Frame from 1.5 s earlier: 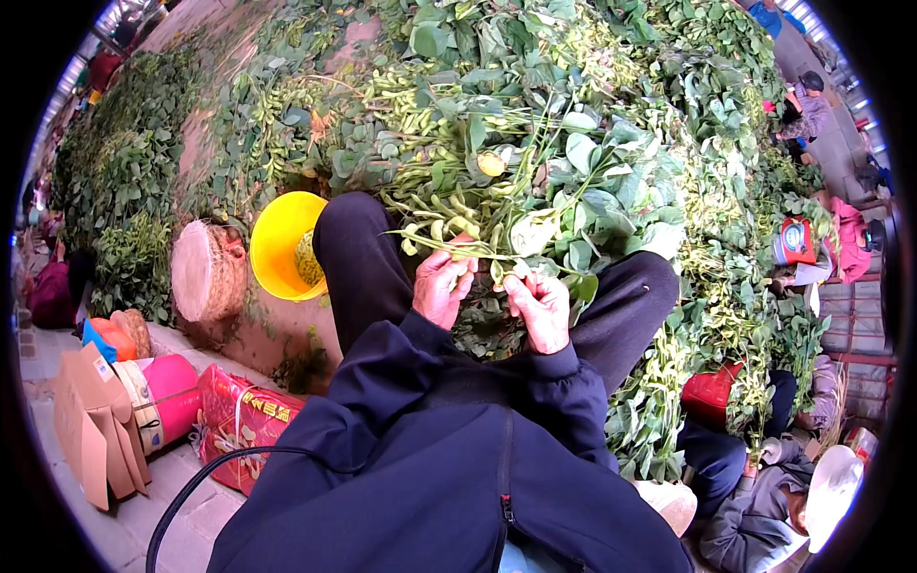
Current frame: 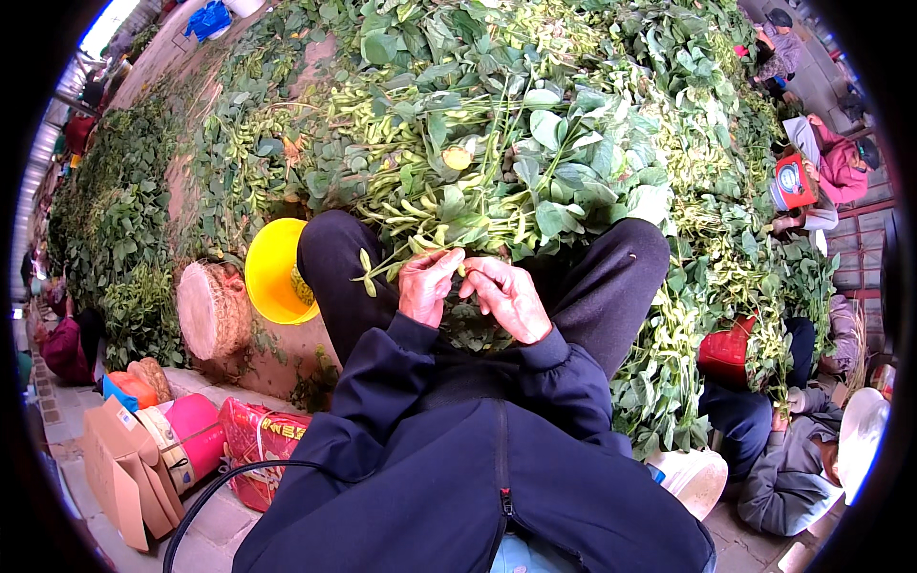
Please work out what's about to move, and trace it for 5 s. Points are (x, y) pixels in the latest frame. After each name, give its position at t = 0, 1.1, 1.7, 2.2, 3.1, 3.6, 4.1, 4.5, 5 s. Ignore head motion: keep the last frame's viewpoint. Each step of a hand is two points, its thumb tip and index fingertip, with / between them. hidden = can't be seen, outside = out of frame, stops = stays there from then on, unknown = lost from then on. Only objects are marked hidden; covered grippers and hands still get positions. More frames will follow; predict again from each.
leafy soybean stalk: (470, 244) (471, 246) (483, 235) (822, 239) hidden hidden hidden hidden hidden
left hand: (455, 254)/(459, 256) (464, 267)/(466, 269) (456, 268)/(466, 255) (234, 263)/(248, 252) (436, 241)/(428, 220) (453, 417)/(477, 392) (480, 435)/(523, 416) (477, 436)/(521, 418) (459, 439)/(520, 416)
right hand: (474, 277)/(462, 269) (486, 281)/(470, 272) (501, 255)/(485, 247) (832, 296)/(828, 272) (564, 265)/(552, 251) (549, 269)/(536, 259) stops

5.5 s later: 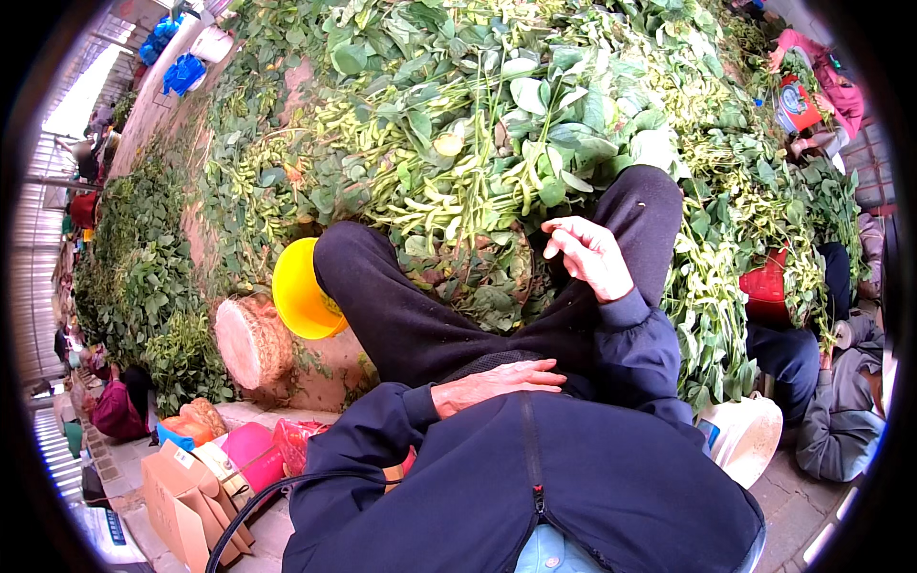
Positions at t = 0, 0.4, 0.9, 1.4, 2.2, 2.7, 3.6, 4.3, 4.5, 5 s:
leafy soybean stalk: (476, 165) (476, 165) (477, 167) (476, 157) (515, 206) (495, 195) (496, 205) stops
left hand: (505, 419)/(558, 392) (518, 418)/(559, 392) (471, 242)/(457, 232) (454, 246)/(460, 241) (430, 252)/(428, 239) (481, 254)/(494, 251) (485, 232)/(492, 227) (484, 231)/(490, 227) (486, 233)/(491, 229) (492, 229)/(502, 245)
right hand: (560, 233)/(547, 229) (560, 233)/(547, 229) (560, 233)/(547, 229) (533, 223)/(521, 211) (502, 238)/(502, 244) (495, 226)/(517, 236) (521, 242)/(504, 256) (514, 254)/(499, 248) (514, 252)/(500, 251) (523, 257)/(503, 246)

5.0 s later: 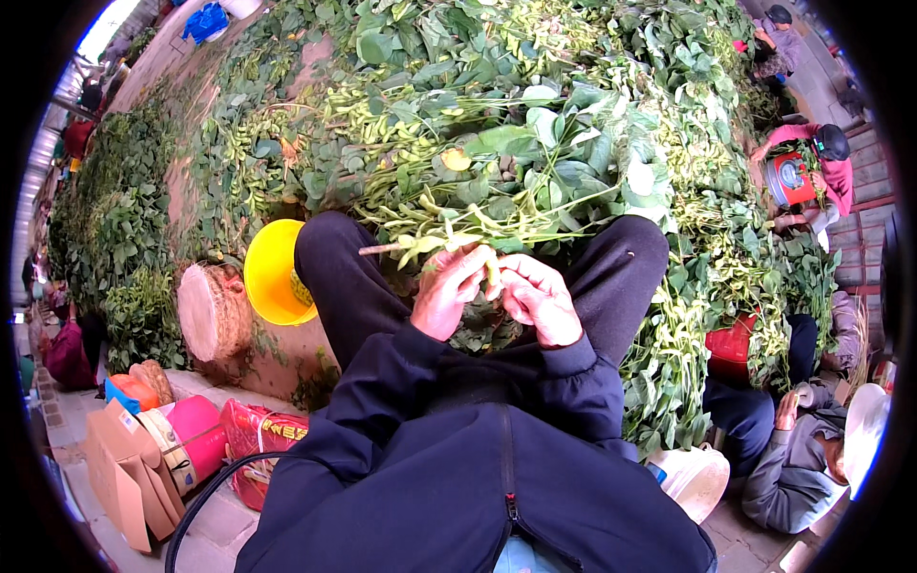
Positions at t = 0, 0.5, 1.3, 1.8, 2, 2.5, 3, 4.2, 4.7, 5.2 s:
left hand: (484, 251)/(491, 269) (487, 258)/(494, 260) (494, 256)/(506, 245) (401, 261)/(406, 249) (425, 250)/(421, 237) (436, 251)/(444, 242) (438, 256)/(438, 249) (435, 271)/(436, 263) (416, 268)/(423, 257) (428, 277)/(437, 261)
right hand: (510, 284)/(492, 270) (511, 272)/(497, 268) (507, 256)/(507, 259) (509, 244)/(508, 249) (510, 244)/(506, 250) (501, 267)/(487, 260) (465, 275)/(452, 265) (459, 281)/(444, 278) (486, 265)/(476, 262) (486, 226)/(490, 214)

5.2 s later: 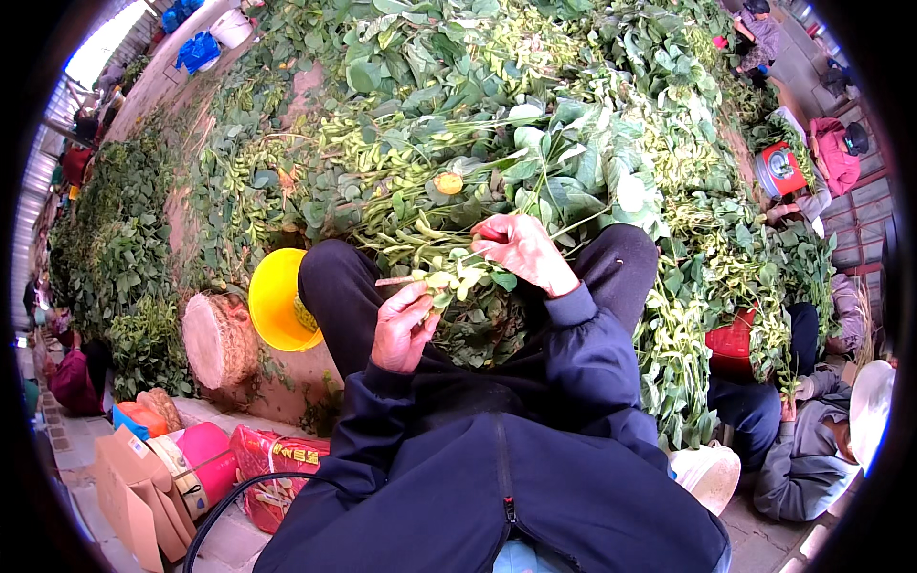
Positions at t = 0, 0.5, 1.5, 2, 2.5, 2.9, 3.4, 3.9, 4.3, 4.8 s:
leafy soybean stalk: (494, 251) (501, 250) (492, 251) (489, 258) (486, 264) (488, 268) (511, 285) (523, 284) (500, 272) (474, 256)
left hand: (428, 299)/(435, 282) (449, 302)/(468, 292) (485, 266)/(492, 263) (484, 269)/(493, 279) (500, 279)/(505, 285) (491, 284)/(503, 285) (490, 312)/(511, 302) (470, 298)/(488, 291) (486, 301)/(497, 293) (451, 271)/(452, 273)
right hand: (480, 246)/(483, 234) (500, 232)/(515, 237) (512, 286)/(500, 276) (513, 291)/(499, 282) (512, 294)/(498, 290) (521, 292)/(506, 287) (542, 265)/(525, 266) (556, 257)/(538, 264) (527, 249)/(523, 268) (476, 293)/(465, 282)

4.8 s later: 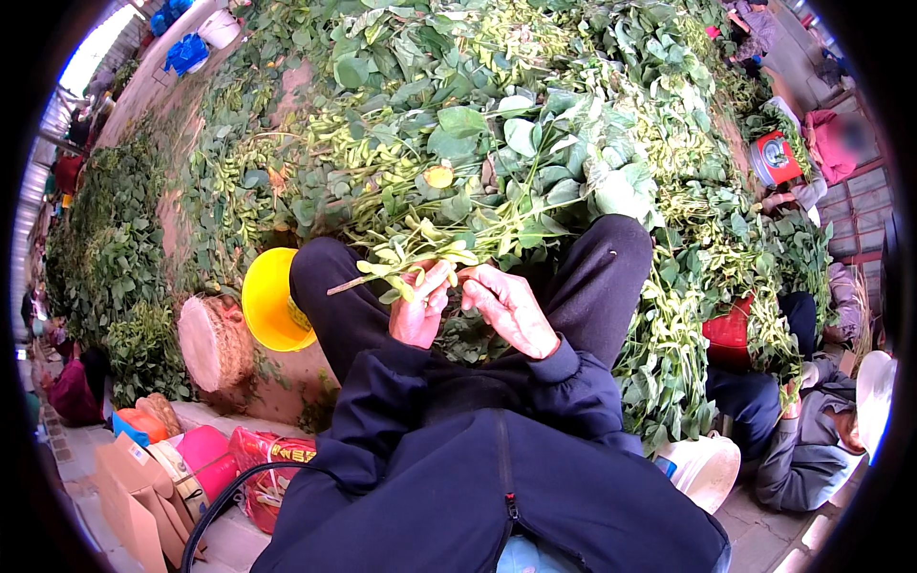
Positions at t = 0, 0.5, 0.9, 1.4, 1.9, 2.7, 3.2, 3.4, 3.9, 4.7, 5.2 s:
left hand: (442, 266)/(444, 268) (445, 272)/(441, 269) (444, 273)/(446, 279) (459, 279)/(458, 283) (454, 287)/(455, 284) (446, 283)/(455, 272) (440, 286)/(452, 276) (438, 284)/(450, 274) (450, 280)/(460, 272) (447, 275)/(450, 267) (452, 278)/(452, 282)
right hand: (468, 287)/(457, 277) (471, 290)/(456, 280) (474, 290)/(455, 281) (474, 285)/(457, 272) (474, 288)/(459, 285) (477, 284)/(475, 262) (459, 292)/(450, 272) (458, 291)/(451, 273) (467, 277)/(471, 272) (475, 289)/(462, 277) (477, 286)/(464, 285)

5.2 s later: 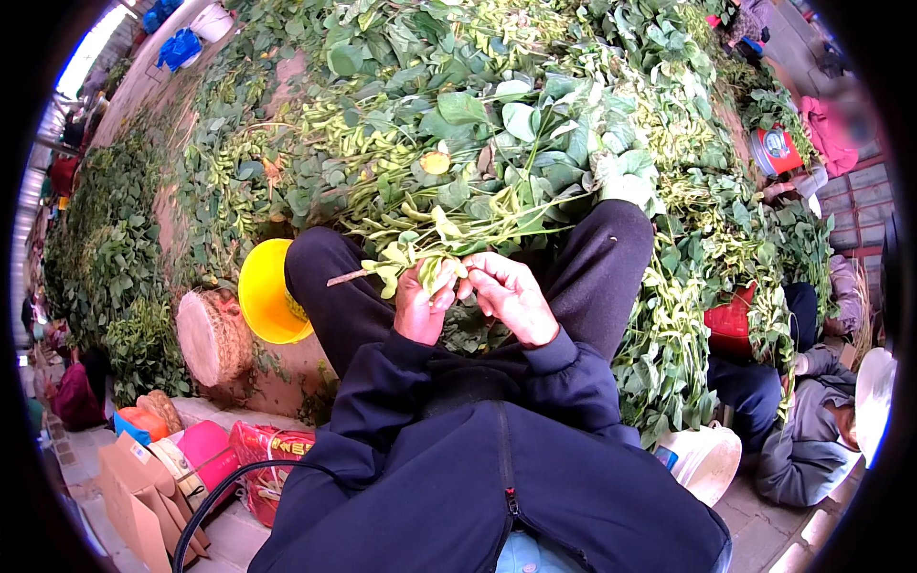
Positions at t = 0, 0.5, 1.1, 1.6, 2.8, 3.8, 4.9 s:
left hand: (449, 266)/(449, 271) (448, 273)/(446, 264) (435, 272)/(448, 267) (427, 269)/(439, 257) (445, 254)/(447, 250) (456, 272)/(454, 261) (429, 270)/(445, 269)
right hand: (475, 274)/(462, 273) (468, 278)/(458, 275) (453, 273)/(445, 259) (472, 267)/(465, 277) (469, 273)/(453, 263) (476, 281)/(463, 283) (446, 293)/(456, 290)

